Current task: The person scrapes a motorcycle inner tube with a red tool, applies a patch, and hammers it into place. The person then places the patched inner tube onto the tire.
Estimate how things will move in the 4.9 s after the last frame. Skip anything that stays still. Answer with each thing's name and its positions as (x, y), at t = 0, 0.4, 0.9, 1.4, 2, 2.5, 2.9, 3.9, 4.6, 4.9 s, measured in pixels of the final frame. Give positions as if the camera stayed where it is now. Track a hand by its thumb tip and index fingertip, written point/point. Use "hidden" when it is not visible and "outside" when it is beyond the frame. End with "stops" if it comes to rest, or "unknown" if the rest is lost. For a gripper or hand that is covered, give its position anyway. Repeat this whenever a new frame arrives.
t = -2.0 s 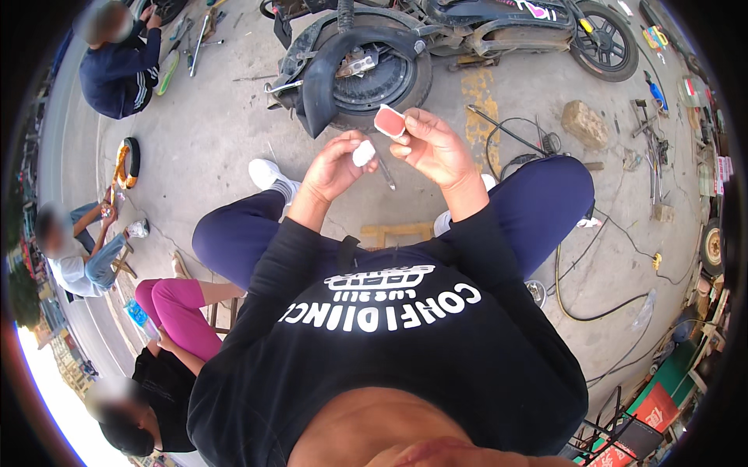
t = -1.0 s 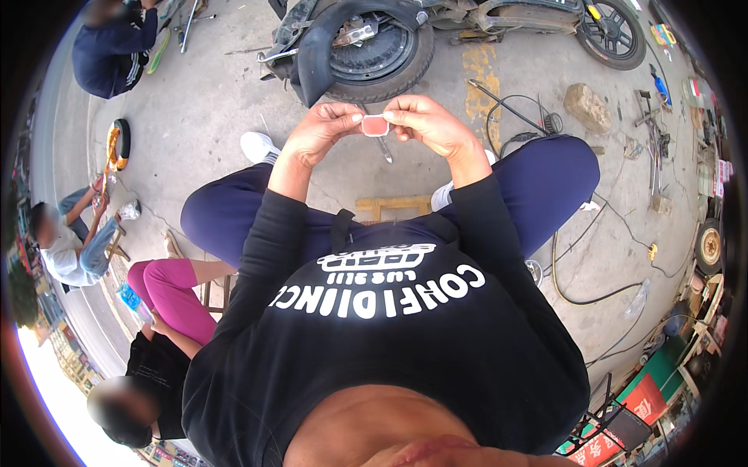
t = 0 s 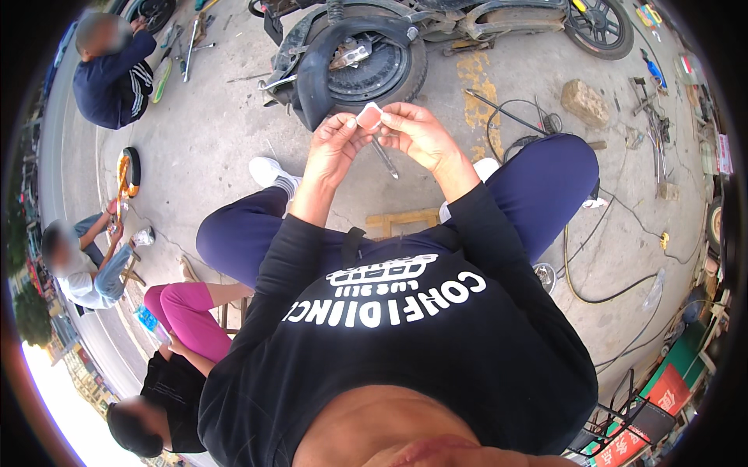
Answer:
orange tire patch with clear film: (369, 117) (372, 116) (386, 110) (391, 107) (377, 108) (359, 130) (380, 153) (396, 127) (390, 129) (387, 128)
black rubber inner tube: (313, 70) (313, 70) (313, 70) (331, 69) (334, 44) (345, 106) (363, 111) (355, 89) (350, 70) (355, 71)
left hand: (351, 120)/(356, 120) (355, 120)/(361, 121) (289, 93)/(290, 92) (319, 85)/(321, 82) (320, 61)/(327, 47) (343, 141)/(351, 128) (347, 102)/(357, 113) (346, 73)/(364, 82) (334, 72)/(363, 76) (331, 73)/(360, 76)
right hand: (389, 114)/(380, 113) (390, 114)/(383, 114) (402, 108)/(397, 105) (403, 105)/(398, 102) (395, 105)/(392, 104) (373, 127)/(369, 127) (390, 150)/(390, 148) (407, 122)/(408, 121) (404, 124)/(404, 119) (403, 122)/(400, 121)

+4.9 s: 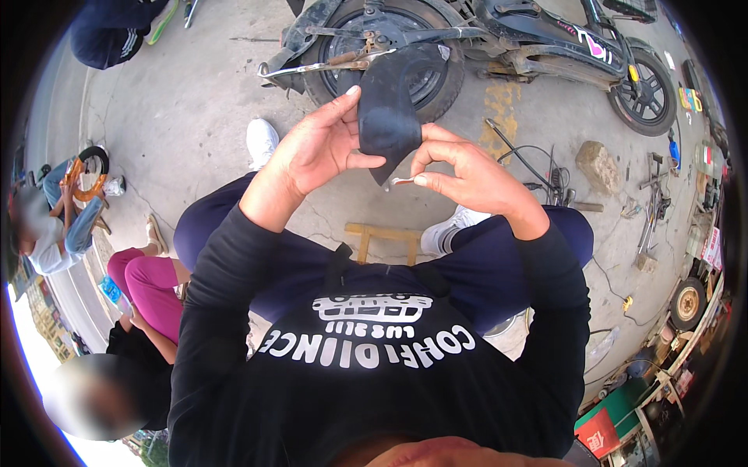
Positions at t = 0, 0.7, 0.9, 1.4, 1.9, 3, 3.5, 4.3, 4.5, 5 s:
orange tire patch with clear film: (402, 181) (392, 172) (389, 173) (391, 182) (399, 189) (398, 179) (394, 185) (401, 191) (398, 185) (386, 166)
left hand: (352, 90)/(386, 100) (361, 102)/(371, 113) (361, 103)/(369, 117) (364, 105)/(378, 122) (368, 106)/(385, 123) (367, 105)/(387, 111) (365, 102)/(384, 113) (363, 104)/(381, 117) (362, 106)/(377, 116) (345, 94)/(378, 101)
right hand: (422, 180)/(419, 176) (410, 171)/(409, 169) (405, 173)/(404, 171) (412, 182)/(410, 177) (422, 188)/(417, 181) (416, 181)/(414, 174) (416, 186)/(414, 177) (423, 192)/(418, 184) (421, 187)/(419, 179) (406, 166)/(407, 163)

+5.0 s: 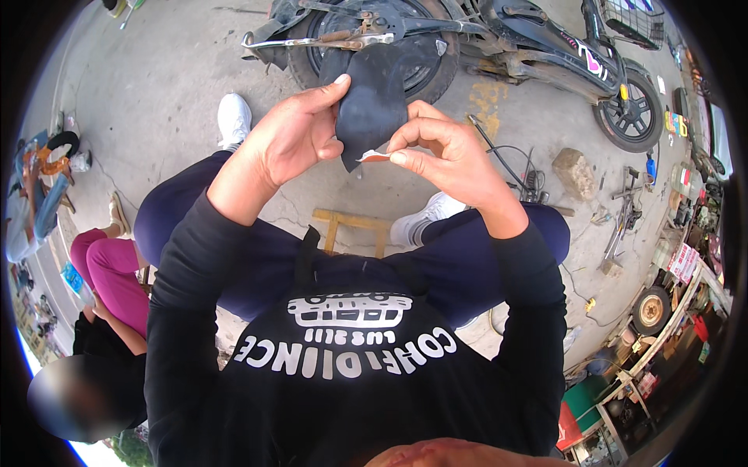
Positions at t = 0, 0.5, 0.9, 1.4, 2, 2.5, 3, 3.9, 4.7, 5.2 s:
orange tire patch with clear film: (375, 156) (386, 67) (371, 75) (370, 75) (371, 76) (365, 84) (357, 90) (358, 92) hidden hidden
black rubber inner tube: (373, 103) (371, 100) (371, 103) (371, 102) (370, 101) (367, 103) (360, 109) (358, 95) (349, 53) (335, 92)
left hand: (340, 74)/(374, 85) (339, 68)/(372, 78) (335, 68)/(367, 73) (338, 64)/(371, 70) (338, 64)/(369, 73) (337, 63)/(370, 73) (334, 58)/(364, 71) (346, 64)/(363, 76) (328, 63)/(324, 63) (315, 105)/(312, 114)
right hand: (397, 159)/(397, 155) (412, 69)/(409, 68) (394, 74)/(389, 73) (395, 78)/(385, 71) (392, 81)/(386, 74) (385, 88)/(382, 80) (380, 102)/(374, 94) (401, 111)/(390, 94) (543, 261)/(541, 257) (567, 166)/(575, 147)

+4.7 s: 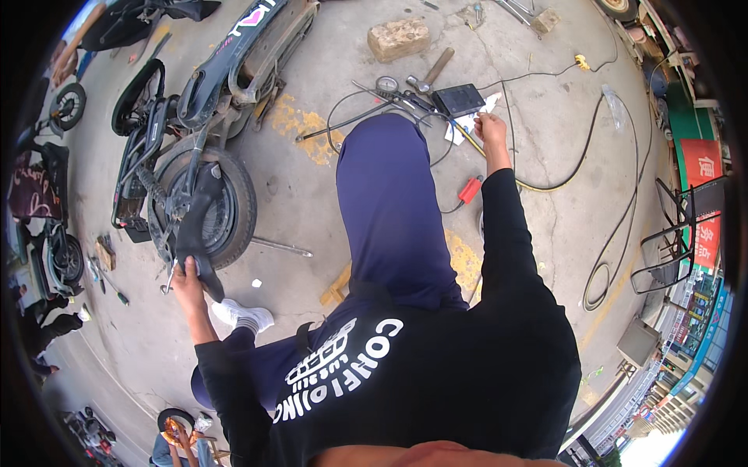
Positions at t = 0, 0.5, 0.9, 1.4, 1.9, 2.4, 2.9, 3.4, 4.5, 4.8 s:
orange tire patch with clear film: hidden hidden (242, 266) (256, 252) (271, 239) (270, 219) (277, 205) (282, 197) (262, 220) (252, 226)
black rubber inner tube: (193, 239) (225, 251) (234, 245) (267, 214) (255, 226) (263, 206) (271, 195) (279, 194) (257, 210) (254, 214)
tan worn block: (399, 40) (399, 40) (401, 42) (343, 67) (296, 182) (284, 197) (290, 206) stops
left hand: (192, 257)/(195, 256) (224, 271)/(230, 275) (244, 266)/(243, 265) (295, 228)/(291, 230) (271, 237)/(271, 233) (266, 217)/(263, 213) (276, 203)/(272, 200) (282, 209)/(277, 210) (260, 223)/(262, 233) (245, 232)/(252, 233)
right hand: (480, 110)/(475, 110) (390, 45)/(370, 31) (394, 50)/(371, 44) (357, 57)/(373, 32) (315, 197)/(296, 154) (305, 214)/(280, 184) (291, 203)/(277, 183) (275, 172)/(280, 172) (370, 84)/(372, 82) (436, 81)/(430, 78)

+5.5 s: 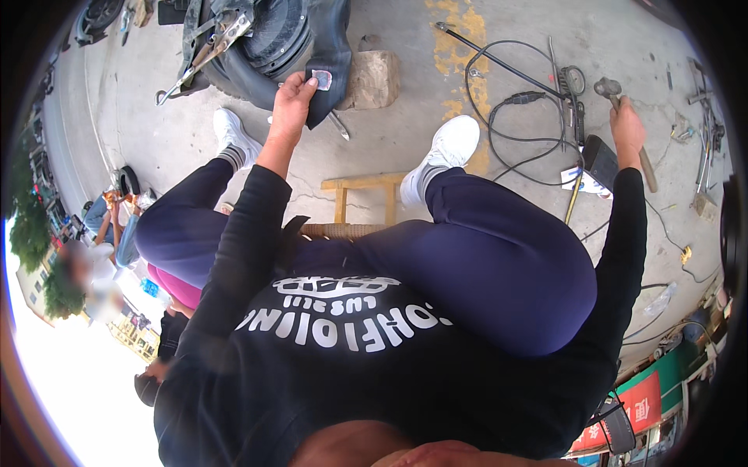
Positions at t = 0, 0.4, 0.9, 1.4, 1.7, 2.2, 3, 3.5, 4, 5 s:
orange tire patch with clear film: (321, 79) (301, 78) (342, 72) (350, 76) (353, 75) (350, 70) (350, 71) (356, 67) stops
black rubber inner tube: (327, 64) (312, 64) (340, 60) (355, 64) (356, 63) (361, 61) (349, 82) (359, 74) stops
wooden-handled ball-peen hammer: (625, 123) (510, 94) (421, 79) (396, 73) (395, 77) (395, 69) (366, 83) (354, 79) (357, 76) (366, 76)
left hand: (314, 79)/(320, 76) (291, 79)/(300, 70) (331, 72)/(332, 65) (340, 76)/(346, 66) (348, 73)/(339, 65) (345, 83)/(341, 68) (354, 85)/(343, 52) (357, 87)/(345, 50) stops
right hand: (614, 110)/(620, 104) (486, 74)/(497, 84) (392, 77)/(412, 71) (366, 61)/(377, 57) (369, 46)/(377, 47) (373, 42)/(389, 42) (362, 86)/(386, 71) (360, 79)/(384, 72) (364, 75)/(393, 74) (372, 72)/(397, 70)

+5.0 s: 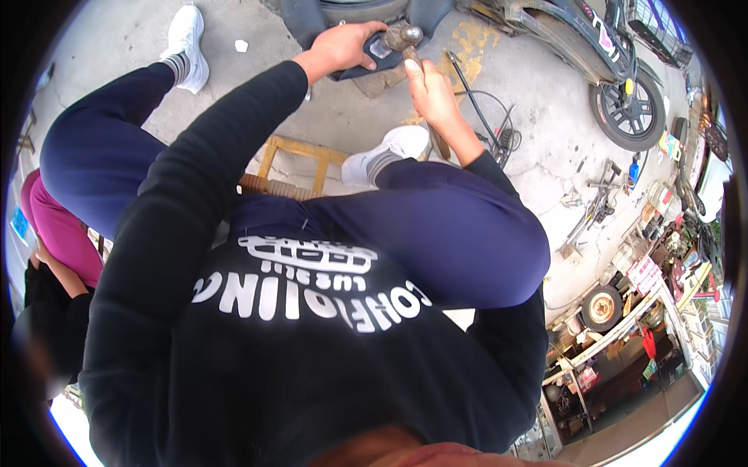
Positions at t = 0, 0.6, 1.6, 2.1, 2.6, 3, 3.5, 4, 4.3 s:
black rubber inner tube: (380, 56) (380, 55) (365, 64) (363, 62) (366, 60) (373, 56) (378, 58) (377, 59) (367, 59)
wooden-handled ball-peen hammer: (417, 68) (421, 62) (403, 64) (406, 69) (409, 66) (409, 75) (414, 74) (412, 70) (403, 68)
right hand: (407, 63)/(417, 71) (408, 56)/(421, 69) (390, 62)/(411, 69) (393, 67)/(408, 71) (396, 72)/(410, 72) (400, 74)/(409, 75) (404, 68)/(412, 71) (404, 63)/(415, 70) (395, 71)/(413, 76)

